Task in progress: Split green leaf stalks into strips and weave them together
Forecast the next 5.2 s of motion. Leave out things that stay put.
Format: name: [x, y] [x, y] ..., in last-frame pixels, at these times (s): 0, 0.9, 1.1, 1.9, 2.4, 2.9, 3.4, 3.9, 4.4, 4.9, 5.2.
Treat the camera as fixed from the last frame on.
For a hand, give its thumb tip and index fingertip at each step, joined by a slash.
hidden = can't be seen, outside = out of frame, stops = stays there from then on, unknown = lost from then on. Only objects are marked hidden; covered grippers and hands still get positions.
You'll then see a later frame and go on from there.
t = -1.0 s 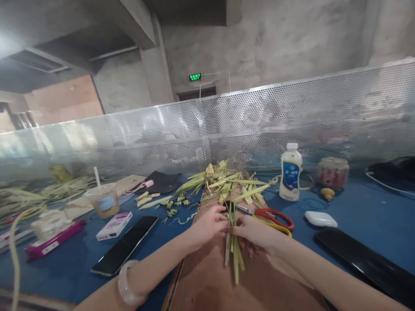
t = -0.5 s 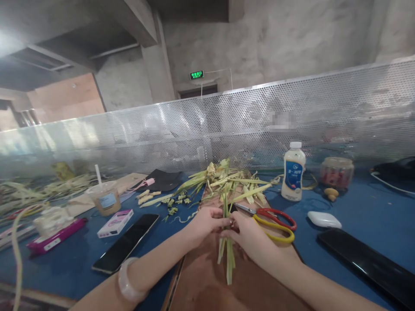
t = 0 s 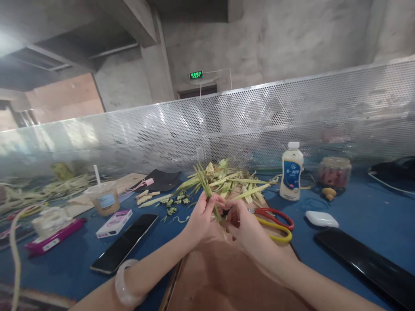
bundle of green leaf strips: [211, 199] [214, 209] [216, 208] [220, 209] [221, 204] [194, 193] [201, 199] [203, 199] [198, 195] [208, 200] [208, 204]
small ball of black yarn: [228, 208] [228, 208] [228, 208] [228, 208] [228, 208] [228, 208] [229, 194] [220, 198] [216, 195] [219, 211] [210, 223]
left hand: [216, 197]/[220, 200] [229, 211]/[221, 230] [230, 210]/[224, 230] [233, 220]/[229, 223] [230, 221]/[227, 221] [208, 197]/[198, 207] [213, 196]/[209, 204] [217, 198]/[213, 205] [215, 196]/[208, 204] [220, 207]/[218, 205] [221, 202]/[223, 216]
right hand: [225, 222]/[226, 210] [228, 250]/[222, 238] [224, 228]/[220, 224] [202, 201]/[212, 213] [204, 198]/[210, 211] [236, 206]/[227, 201] [229, 200]/[229, 190] [225, 192]/[219, 192] [247, 175]/[248, 183] [252, 177]/[246, 184] [233, 205]/[233, 214]

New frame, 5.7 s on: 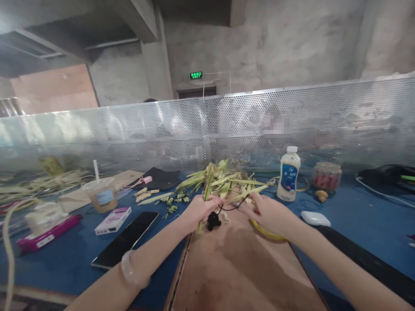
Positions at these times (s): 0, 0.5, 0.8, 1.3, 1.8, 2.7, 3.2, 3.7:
bundle of green leaf strips: [206, 199] [210, 197] [201, 191] [197, 190] [197, 191] [199, 190] [201, 190] [202, 194]
red and yellow scissors: [265, 225] [264, 219] [259, 211] [254, 217] [252, 223] [251, 224] stops
left hand: [223, 200]/[225, 205] [225, 203]/[225, 204] [219, 195]/[218, 198] [213, 190]/[216, 190] [212, 192]/[212, 194] [212, 191]/[213, 196] [216, 194]/[215, 201] [219, 196]/[217, 202]
right hand: [247, 218]/[247, 208] [263, 225]/[271, 224] [256, 213]/[264, 215] [244, 198]/[244, 225] [243, 205]/[244, 232] [239, 221]/[244, 232] [238, 220]/[240, 227] [236, 218]/[240, 229]

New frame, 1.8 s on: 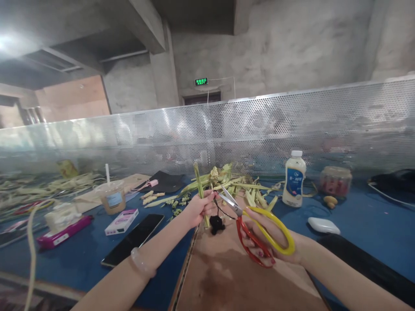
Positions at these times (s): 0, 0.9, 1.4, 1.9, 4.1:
red and yellow scissors: [255, 226] [258, 227] [257, 227] [254, 227] [239, 220]
left hand: [216, 195]/[216, 197] [216, 194]/[217, 199] [220, 197]/[219, 204] [222, 200]/[221, 205] [222, 201]/[222, 208]
right hand: [246, 209]/[248, 236] [243, 224]/[248, 236] [242, 224]/[244, 231] [240, 222]/[244, 233] [239, 219]/[243, 235]

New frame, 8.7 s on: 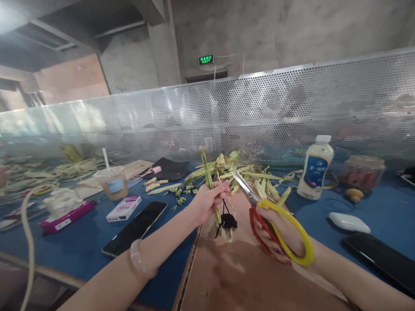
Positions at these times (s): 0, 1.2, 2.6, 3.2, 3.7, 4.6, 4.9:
bundle of green leaf strips: [210, 186] [188, 171] [209, 186] [217, 191] [221, 194] [231, 194] [235, 196]
small ball of black yarn: [228, 221] [240, 214] stops
red and yellow scissors: [271, 221] [304, 222] stops
short piece of black yarn: hidden [204, 189] [216, 214] [224, 222] [238, 199] [235, 229] [234, 224]
left hand: [227, 182]/[229, 193] [200, 162]/[205, 169] [223, 183]/[223, 193] [234, 191]/[227, 200] [232, 191]/[235, 211] [250, 212]/[244, 220] [249, 224]/[251, 220]
right hand: [254, 210]/[259, 232] [235, 183]/[237, 190] [241, 202]/[233, 192] [236, 196]/[231, 201] [256, 183]/[253, 186] [233, 199]/[233, 208] [236, 195]/[234, 200]

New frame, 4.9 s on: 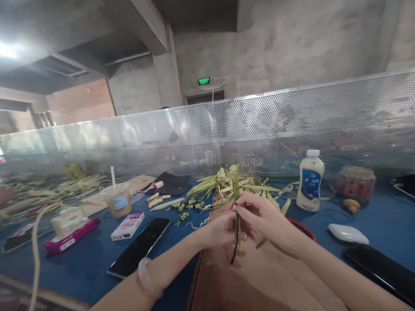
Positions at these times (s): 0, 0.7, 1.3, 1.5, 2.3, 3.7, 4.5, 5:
bundle of green leaf strips: [237, 210] [237, 210] [237, 209] [236, 208] [227, 206] [224, 215] [220, 214] [231, 210]
short piece of black yarn: [237, 238] [238, 238] [233, 241] [236, 242] [231, 243] [238, 212] [229, 205] [237, 212]
left hand: [251, 237]/[253, 234] [251, 236]/[253, 243] [244, 240]/[250, 223] [236, 221]/[244, 200] [225, 196]/[229, 204] [242, 218]/[241, 230] [226, 195]/[233, 199] [235, 205]/[237, 217]
right hand: [237, 209]/[235, 214] [238, 213]/[237, 221] [237, 219]/[233, 225] [236, 221]/[235, 226] [234, 224]/[234, 230] [238, 191]/[239, 195] [250, 210]/[247, 210] [238, 219]/[242, 205]

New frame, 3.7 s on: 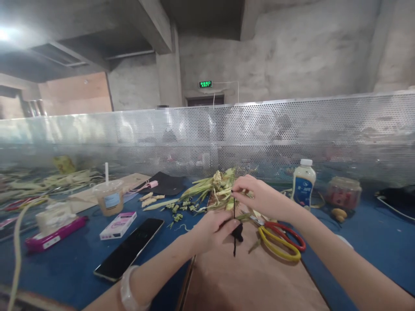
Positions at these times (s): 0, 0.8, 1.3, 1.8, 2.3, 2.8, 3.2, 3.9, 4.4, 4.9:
bundle of green leaf strips: [220, 218] [216, 216] [227, 213] [230, 217] [232, 213] [231, 211] [231, 209] [232, 208] [244, 219] [246, 235]
short piece of black yarn: [234, 216] [226, 209] [233, 215] [235, 219] [236, 211] [236, 210] [234, 208] [236, 215] [240, 222] [248, 246]
left hand: [238, 222]/[236, 234] [223, 198]/[230, 202] [232, 209]/[232, 220] [236, 213]/[235, 226] [231, 209]/[234, 221] [231, 209]/[231, 207] [228, 206]/[229, 205] [231, 208]/[231, 211] [239, 222]/[239, 226] [248, 239]/[238, 247]
right hand: [236, 195]/[235, 199] [246, 214]/[243, 214] [234, 222]/[238, 209] [237, 223]/[234, 225] [243, 218]/[239, 219] [242, 219]/[239, 221] [244, 217]/[238, 218] [247, 211]/[242, 215] [249, 214]/[239, 215] [244, 225]/[239, 226]

